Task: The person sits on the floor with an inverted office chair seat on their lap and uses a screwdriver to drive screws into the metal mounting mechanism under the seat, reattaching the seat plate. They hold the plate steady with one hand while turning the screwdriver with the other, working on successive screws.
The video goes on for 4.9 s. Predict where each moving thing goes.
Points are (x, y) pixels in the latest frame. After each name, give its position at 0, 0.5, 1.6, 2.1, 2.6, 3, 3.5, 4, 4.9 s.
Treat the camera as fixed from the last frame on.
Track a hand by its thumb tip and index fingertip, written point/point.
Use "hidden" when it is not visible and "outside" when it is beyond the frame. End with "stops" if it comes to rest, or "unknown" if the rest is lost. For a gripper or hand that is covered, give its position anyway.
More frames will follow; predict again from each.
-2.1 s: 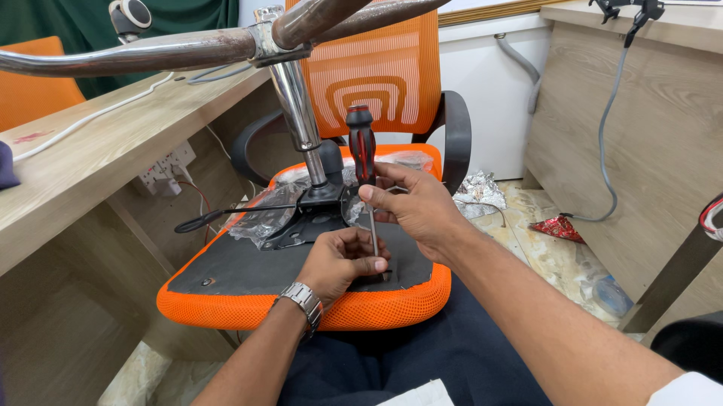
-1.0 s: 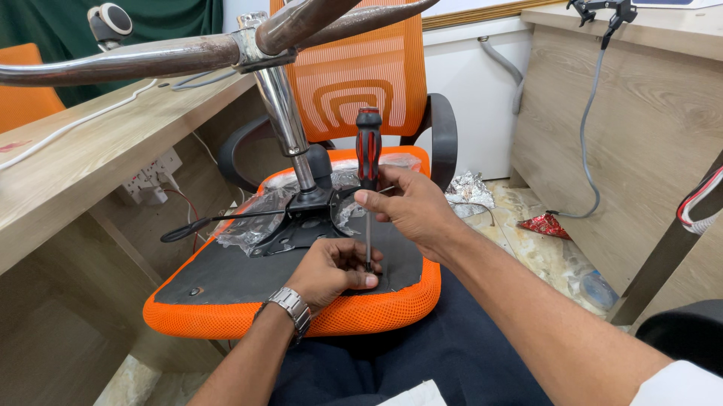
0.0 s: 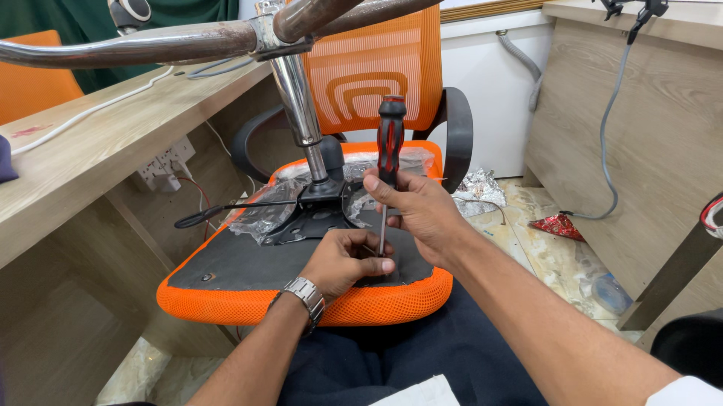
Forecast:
left hand: (390, 267)/(389, 254) (389, 258)/(391, 248) (384, 249)/(381, 240) (381, 270)/(386, 241) (387, 272)/(384, 249) (389, 277)/(385, 255) (385, 275)/(385, 249) (389, 272)/(388, 252) (391, 280)/(385, 261)
right hand: (369, 180)/(364, 184) (363, 179)/(357, 189) (370, 182)/(370, 170) (384, 174)/(379, 172) (376, 172)/(376, 166) (367, 181)/(378, 166) (371, 180)/(385, 156) (358, 185)/(383, 161) (363, 198)/(370, 188)

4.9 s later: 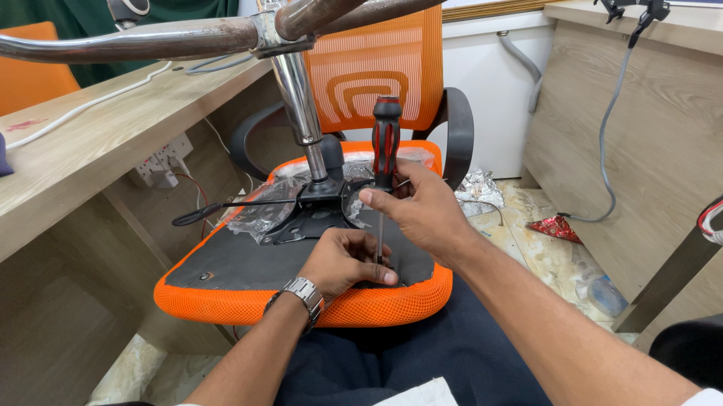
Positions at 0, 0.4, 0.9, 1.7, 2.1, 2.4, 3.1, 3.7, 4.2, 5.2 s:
right hand: (364, 197)/(371, 187) (364, 192)/(367, 180) (371, 195)/(375, 184) (381, 184)/(375, 160) (365, 190)/(367, 182) (376, 178)/(370, 166) (368, 191)/(372, 167) (369, 197)/(372, 168) (371, 191)/(374, 167) (377, 186)/(376, 174)

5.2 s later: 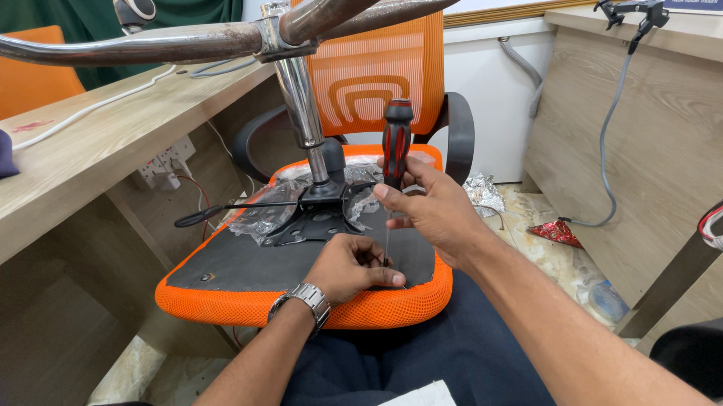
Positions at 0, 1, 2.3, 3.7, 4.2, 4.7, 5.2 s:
red and black screwdriver: (393, 176) (388, 175) (393, 176) (383, 179) (376, 175) (381, 175) (389, 178)
left hand: (400, 282)/(383, 273) (396, 278)/(386, 270) (388, 274)/(380, 259) (391, 252)/(388, 253) (390, 250)/(389, 251) (391, 254)/(385, 249) (391, 258)/(389, 250)
right hand: (379, 189)/(378, 178) (372, 193)/(372, 180) (365, 201)/(378, 170) (390, 187)/(380, 186) (378, 179)/(371, 187) (378, 178)/(375, 186) (375, 185)/(373, 186)

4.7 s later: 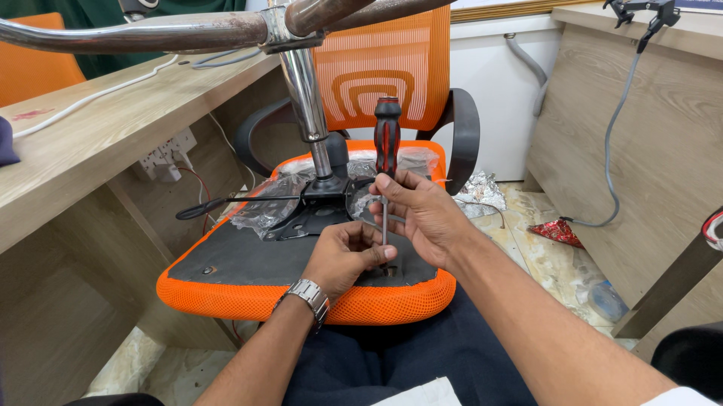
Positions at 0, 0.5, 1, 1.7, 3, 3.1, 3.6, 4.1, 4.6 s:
right hand: (382, 174)/(380, 182) (380, 181)/(377, 183) (382, 177)/(375, 184) (385, 177)/(380, 185) (377, 176)/(377, 188) (377, 176)/(379, 186) (365, 191)/(375, 186) (373, 183)/(376, 187) (377, 183)/(376, 175)

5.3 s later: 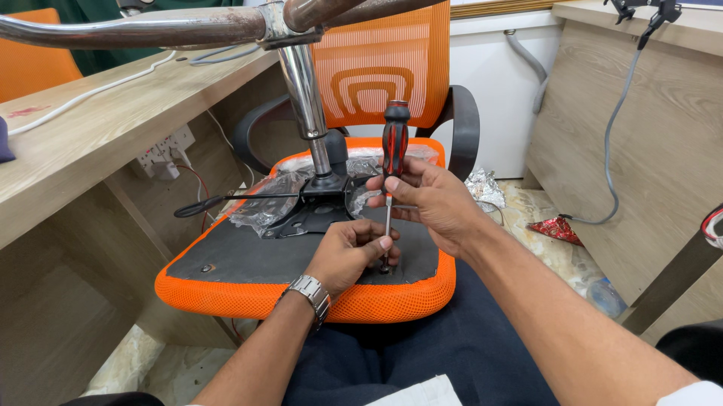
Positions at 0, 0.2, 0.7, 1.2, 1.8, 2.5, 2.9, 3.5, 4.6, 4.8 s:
red and black screwdriver: (392, 175) (395, 176) (393, 176) (396, 179) (395, 179) (403, 180) (404, 181) (407, 176) (391, 179) (393, 181)
right hand: (386, 180)/(378, 169) (379, 185)/(381, 174) (378, 188)/(381, 177) (381, 186)/(381, 181) (389, 183)/(387, 175) (387, 194)/(391, 189) (380, 193)/(394, 194) (400, 185)/(396, 180) (385, 185)/(381, 172) (370, 194)/(378, 191)

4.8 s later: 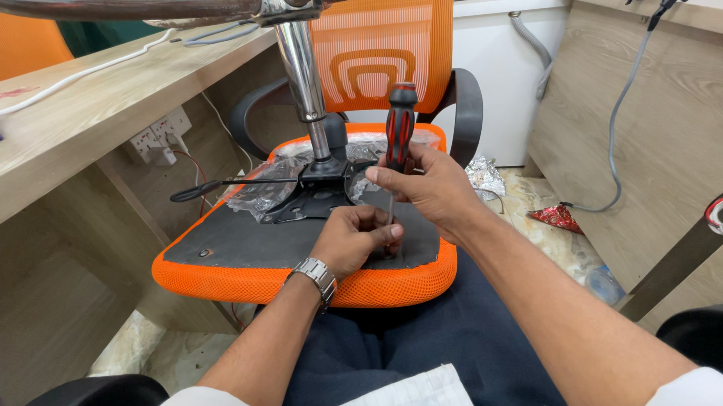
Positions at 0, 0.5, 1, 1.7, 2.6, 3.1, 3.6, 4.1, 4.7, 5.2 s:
red and black screwdriver: (395, 161) (395, 162) (399, 163) (381, 162) (392, 163) (387, 162) (393, 161) (394, 136) (373, 194) (377, 190)
orange chair seat with chrome base: (319, 206) (319, 206) (319, 206) (319, 206) (319, 206) (319, 206) (319, 206) (319, 206) (331, 206) (335, 211)
left hand: (400, 230)/(400, 230) (398, 229)/(396, 228) (397, 229)/(394, 222) (395, 226)/(397, 232) (401, 254)/(399, 240) (406, 242)/(403, 243) (405, 229)/(401, 244) (363, 220)/(362, 214) (306, 207)/(297, 201) (305, 214)/(305, 205)
right hand: (371, 175)/(380, 171) (370, 175)/(382, 165) (374, 180)/(388, 173) (367, 173)/(367, 160) (382, 172)/(380, 167) (375, 160)/(364, 125) (379, 165)/(381, 152) (371, 137)/(395, 164) (373, 212)/(379, 197) (369, 213)/(382, 202)

